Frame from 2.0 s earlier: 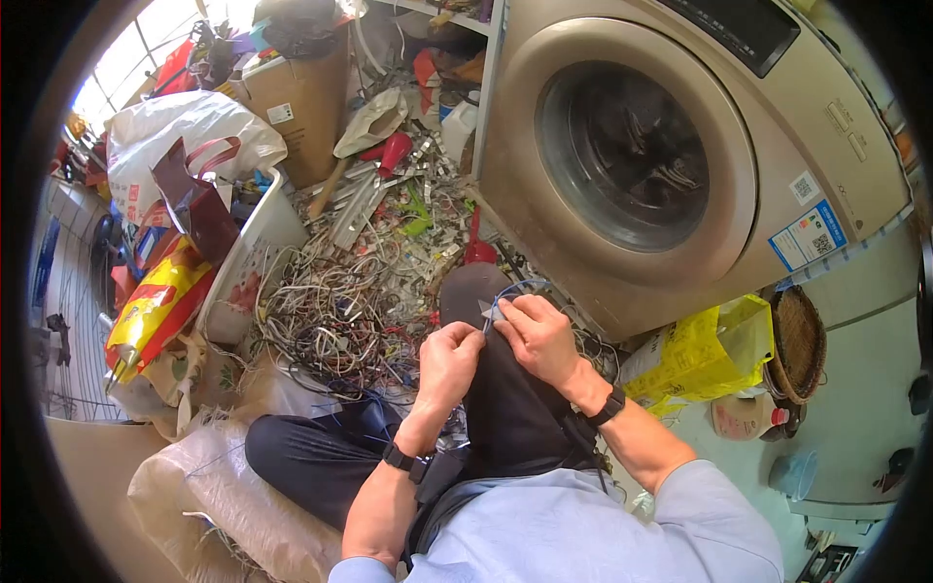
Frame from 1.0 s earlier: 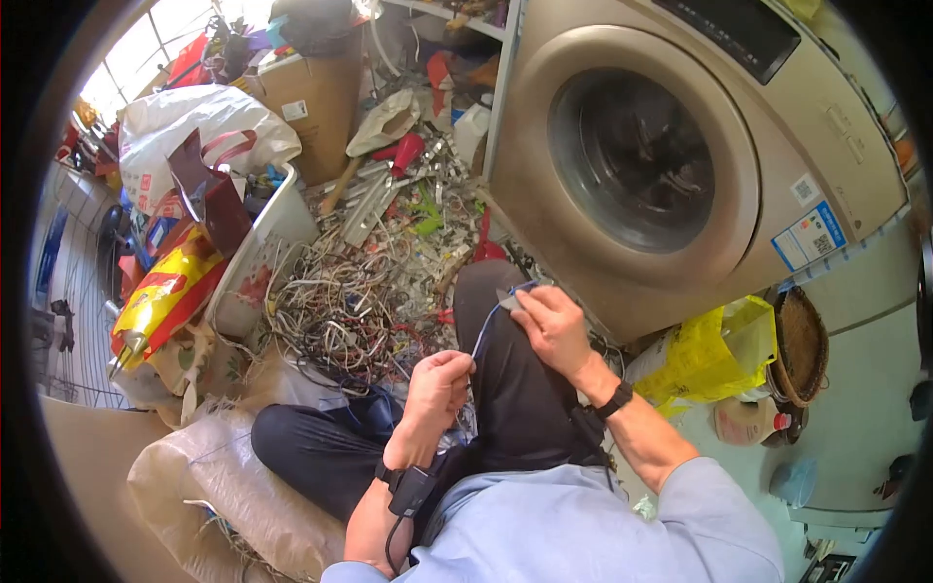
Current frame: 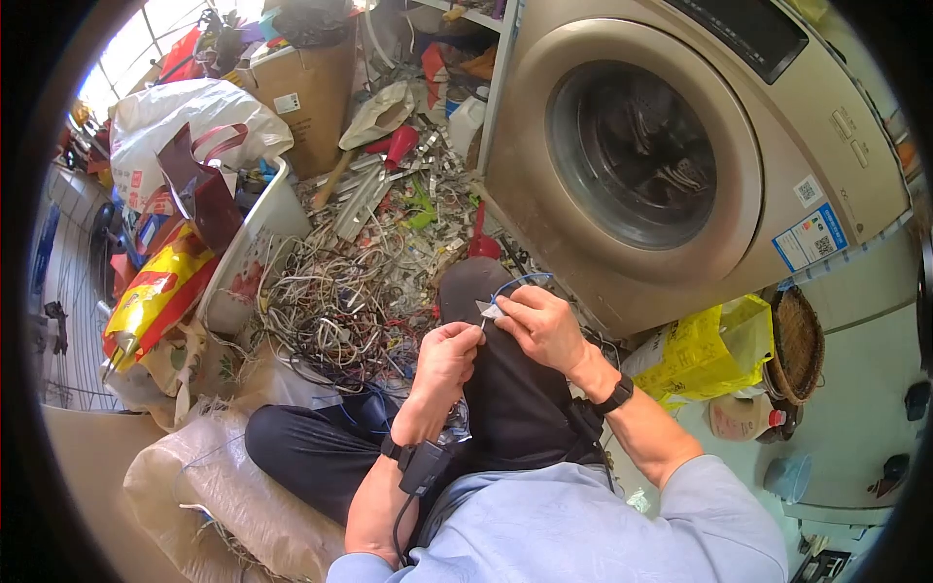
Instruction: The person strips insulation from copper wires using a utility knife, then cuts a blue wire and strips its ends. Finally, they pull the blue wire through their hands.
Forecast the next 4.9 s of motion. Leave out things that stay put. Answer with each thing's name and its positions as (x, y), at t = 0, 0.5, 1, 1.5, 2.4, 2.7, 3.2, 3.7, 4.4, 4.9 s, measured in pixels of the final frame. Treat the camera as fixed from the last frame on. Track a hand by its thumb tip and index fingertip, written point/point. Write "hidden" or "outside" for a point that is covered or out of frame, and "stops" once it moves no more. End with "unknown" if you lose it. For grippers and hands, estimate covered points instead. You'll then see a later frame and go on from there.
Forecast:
blue insulated wire: (490, 306) (493, 319) (494, 307) (493, 317) (490, 334) (492, 338) (503, 303) (498, 302) (501, 310) (492, 332)
utility knife blade: (488, 309) (493, 322) (491, 317) (501, 311) (508, 299) (508, 305) (504, 314) (497, 313) (502, 313) (506, 315)
left hand: (480, 326)/(480, 339) (479, 340)/(480, 352) (480, 343)/(477, 348) (481, 349)/(480, 353) (473, 370)/(472, 375) (485, 373)/(484, 374) (492, 327)/(490, 330) (489, 323)/(486, 327) (491, 329)/(487, 330) (485, 357)/(483, 357)

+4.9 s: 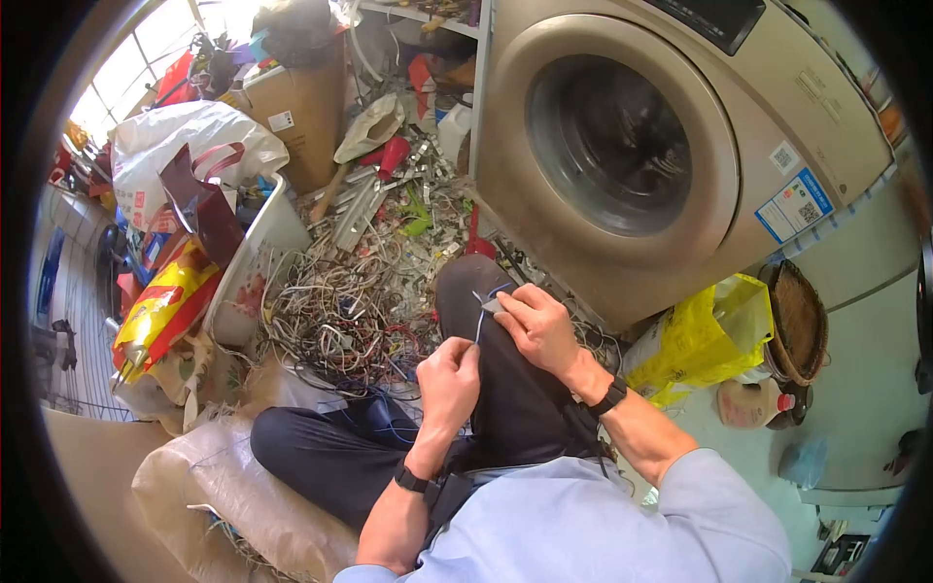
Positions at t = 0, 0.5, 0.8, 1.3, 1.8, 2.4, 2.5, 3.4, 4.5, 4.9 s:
blue insulated wire: (480, 322) (482, 314) (483, 330) (476, 338) (475, 329) (483, 326) (483, 336) (485, 318) (485, 313) (500, 311)
utility knife blade: (491, 305) (489, 304) (495, 303) (494, 313) (501, 308) (503, 304) (515, 295) (502, 301) (496, 312) (534, 264)
left hand: (474, 346)/(473, 347) (476, 332)/(474, 334) (472, 352)/(474, 356) (464, 364)/(467, 370) (464, 354)/(466, 360) (478, 340)/(482, 346) (472, 346)/(476, 352) (479, 333)/(483, 339) (475, 325)/(481, 333) (487, 336)/(497, 343)
right hand: (500, 317)/(502, 297) (499, 314)/(500, 298) (505, 317)/(507, 299) (504, 328)/(505, 307) (509, 320)/(511, 307) (512, 312)/(516, 296) (516, 308)/(520, 292) (508, 314)/(512, 299) (504, 324)/(509, 303) (515, 275)/(518, 283)

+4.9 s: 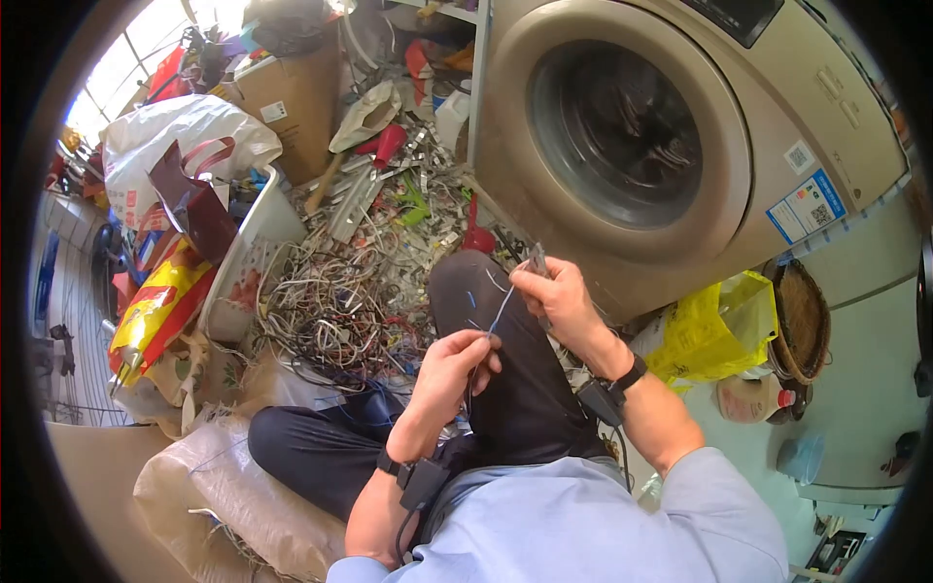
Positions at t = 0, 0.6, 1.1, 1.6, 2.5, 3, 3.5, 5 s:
blue insulated wire: (500, 310) (488, 307) (486, 310) (491, 315) (486, 323) (479, 303) (493, 284) (397, 346)
utility knife blade: (536, 261) (495, 306) (490, 307) (496, 313) (513, 303) (502, 274) (480, 312) (429, 331)
left hand: (487, 337)/(497, 344) (467, 337)/(475, 340) (472, 351)/(480, 352) (473, 356)/(480, 358) (468, 344)/(478, 345) (463, 330)/(467, 333) (465, 320)/(470, 328) (398, 353)/(405, 356)
right hand: (517, 273)/(519, 281) (498, 315)/(508, 293) (495, 320)/(503, 293) (505, 326)/(514, 298) (491, 307)/(488, 316) (488, 283)/(505, 277) (488, 322)/(503, 316) (410, 346)/(406, 339)

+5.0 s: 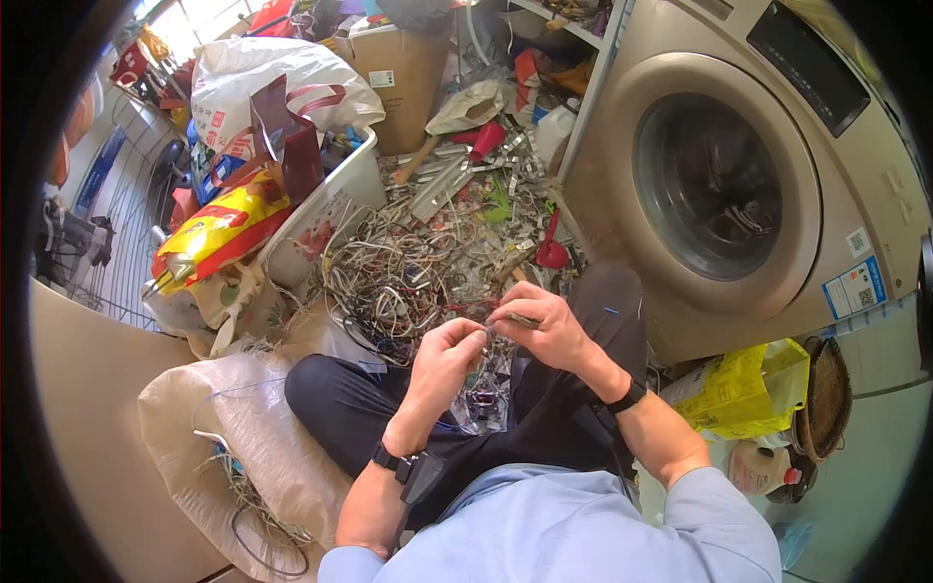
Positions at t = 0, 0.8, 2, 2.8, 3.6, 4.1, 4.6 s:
blue insulated wire: (487, 325) (488, 308) (465, 270) (462, 254) (458, 274) (461, 249) (572, 271)
utility knife blade: (522, 319) (537, 295) (487, 260) (482, 263) (488, 254) (493, 242) (662, 219)
left hand: (486, 332)/(491, 336) (478, 326)/(483, 330) (471, 277)/(470, 284) (461, 280)/(464, 285) (430, 254)/(433, 253) (436, 242)/(450, 256) (285, 257)/(295, 271)
right hand: (500, 328)/(497, 321) (516, 299)/(513, 298) (471, 259)/(468, 249) (465, 271)/(466, 266) (471, 269)/(470, 272) (473, 251)/(473, 261) (638, 219)/(636, 227)

